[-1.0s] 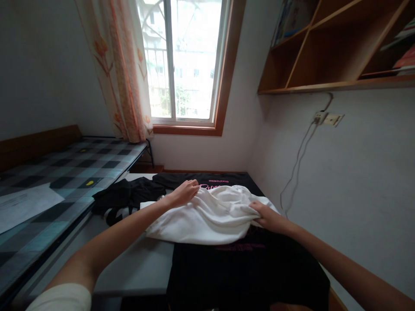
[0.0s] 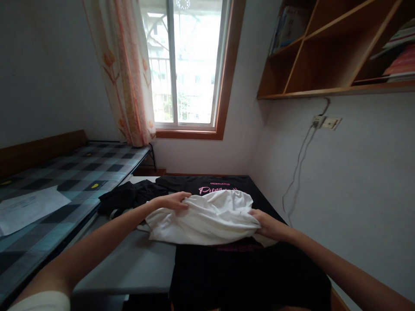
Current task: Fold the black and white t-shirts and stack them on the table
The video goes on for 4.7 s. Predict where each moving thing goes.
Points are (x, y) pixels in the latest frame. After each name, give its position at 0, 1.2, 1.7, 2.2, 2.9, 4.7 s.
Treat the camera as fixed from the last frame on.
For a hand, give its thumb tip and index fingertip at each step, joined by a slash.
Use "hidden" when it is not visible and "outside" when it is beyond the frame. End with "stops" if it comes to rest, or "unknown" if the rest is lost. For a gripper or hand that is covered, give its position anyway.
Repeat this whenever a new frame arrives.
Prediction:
plain white t-shirt: (209, 218) (209, 162) (217, 198) (224, 228) (220, 219) (225, 214)
left hand: (188, 210)/(190, 207) (169, 140)/(172, 134) unknown
right hand: (250, 231)/(246, 228) (261, 146)/(262, 140) unknown

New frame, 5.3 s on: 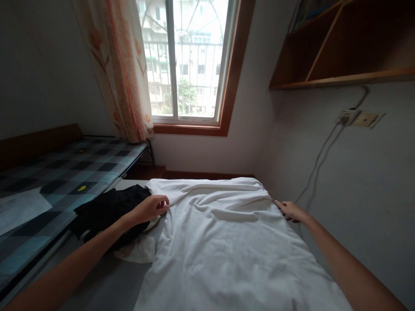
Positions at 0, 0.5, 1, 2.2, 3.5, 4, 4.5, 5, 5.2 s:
plain white t-shirt: (227, 242) (231, 256) (227, 249) (238, 279) (219, 252) (220, 241) (215, 232) (210, 221) (210, 227)
left hand: (168, 206)/(167, 207) (162, 235)/(149, 243) (155, 252)/(153, 251) outside (156, 197)/(157, 202) (164, 187)/(165, 186) (173, 180)/(171, 181) (169, 171)/(169, 172) (170, 176)/(169, 178)
right hand: (274, 201)/(277, 210) (293, 244)/(310, 259) (326, 281)/(338, 295) unknown

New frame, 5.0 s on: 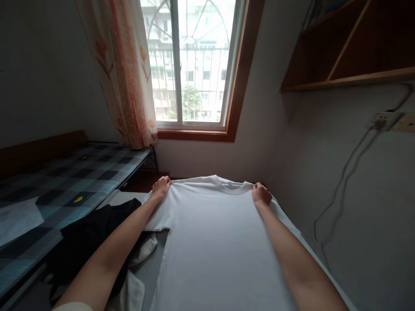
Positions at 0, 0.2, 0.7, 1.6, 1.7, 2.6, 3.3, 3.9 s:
black Nike t-shirt: (91, 238) (91, 238) (91, 238) (84, 260) (81, 263) (226, 256) stops
left hand: (170, 183)/(170, 184) (171, 188)/(170, 190) (184, 199)/(185, 201) (93, 230)/(92, 219) (87, 224)/(83, 221) (197, 254)/(202, 234) (210, 235)/(214, 227) unknown
right hand: (254, 188)/(253, 188) (247, 192)/(248, 190) (232, 210)/(236, 201) (236, 217)/(235, 212) (231, 218)/(229, 213) (247, 231)/(249, 240) (270, 247)/(261, 230) (270, 249)/(261, 237)

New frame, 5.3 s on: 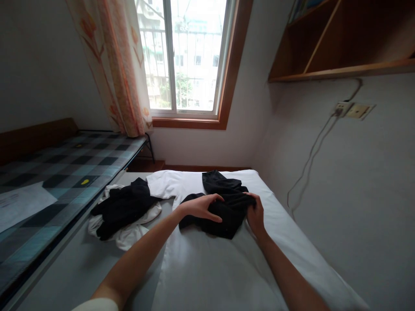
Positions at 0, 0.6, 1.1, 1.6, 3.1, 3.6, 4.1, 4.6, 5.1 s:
black Nike t-shirt: (224, 206) (225, 206) (217, 201) (219, 209) (215, 210) (218, 211) (212, 208) (216, 192) (234, 162)
left hand: (221, 223)/(225, 203) (210, 197)/(210, 200) (205, 184)/(209, 183) (199, 200)/(215, 193) (191, 192)/(191, 193) (180, 204)/(188, 195) (177, 191)/(180, 190) (177, 168)/(176, 165) (192, 163)/(199, 152)
right hand: (248, 200)/(245, 195) (265, 195)/(259, 198) (231, 219)/(219, 211) (219, 252)/(208, 249) (244, 189)/(246, 186) (259, 195)/(251, 194) (243, 215)/(235, 204) (241, 180)/(239, 177) (290, 157)/(288, 153)

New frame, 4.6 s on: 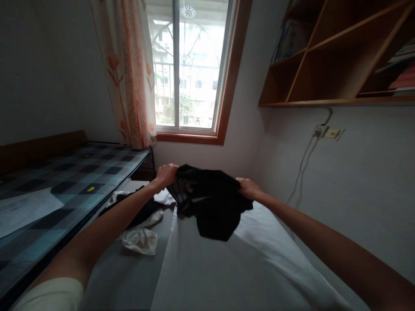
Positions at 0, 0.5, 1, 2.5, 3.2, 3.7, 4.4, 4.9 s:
black Nike t-shirt: (213, 199) (227, 171) (232, 246) (217, 215) (225, 218) (224, 222) (237, 245) (241, 261)
left hand: (179, 177)/(179, 174) (193, 171)/(199, 162) (190, 196)/(190, 189) (177, 178)/(172, 180) (173, 183)/(171, 179) (172, 182)/(170, 183) (189, 217)/(187, 212) (200, 257)/(201, 238)
right hand: (234, 188)/(233, 186) (270, 168)/(269, 165) (262, 212)/(257, 202) (238, 179)/(238, 177) (258, 197)/(259, 200) (259, 190)/(260, 190) (262, 216)/(267, 220) (270, 236)/(276, 242)

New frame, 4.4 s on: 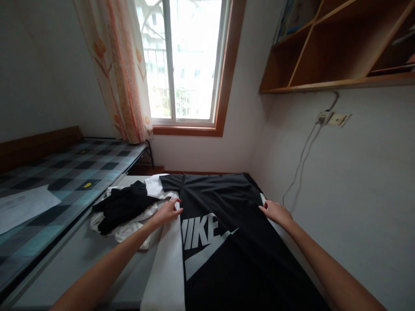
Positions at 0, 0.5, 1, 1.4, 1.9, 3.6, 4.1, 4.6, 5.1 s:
black Nike t-shirt: (230, 238) (232, 253) (225, 269) (224, 277) (230, 285) (237, 294) stops
black t-shirt with yellow print: (124, 205) (124, 205) (124, 205) (124, 205) (124, 205) (214, 230) (214, 229) (226, 195) (222, 223)
left hand: (183, 210)/(182, 205) (194, 249)/(195, 230) (175, 260)/(176, 255) (175, 286)/(176, 269) (168, 300)/(170, 280) (185, 196)/(180, 201) (191, 218)/(195, 202) (175, 190)/(182, 189) (205, 217)/(197, 224)
right hand: (259, 207)/(264, 211) (266, 227)/(271, 233) (286, 244)/(282, 248) (281, 248)/(273, 255) (315, 293)/(309, 264) unknown

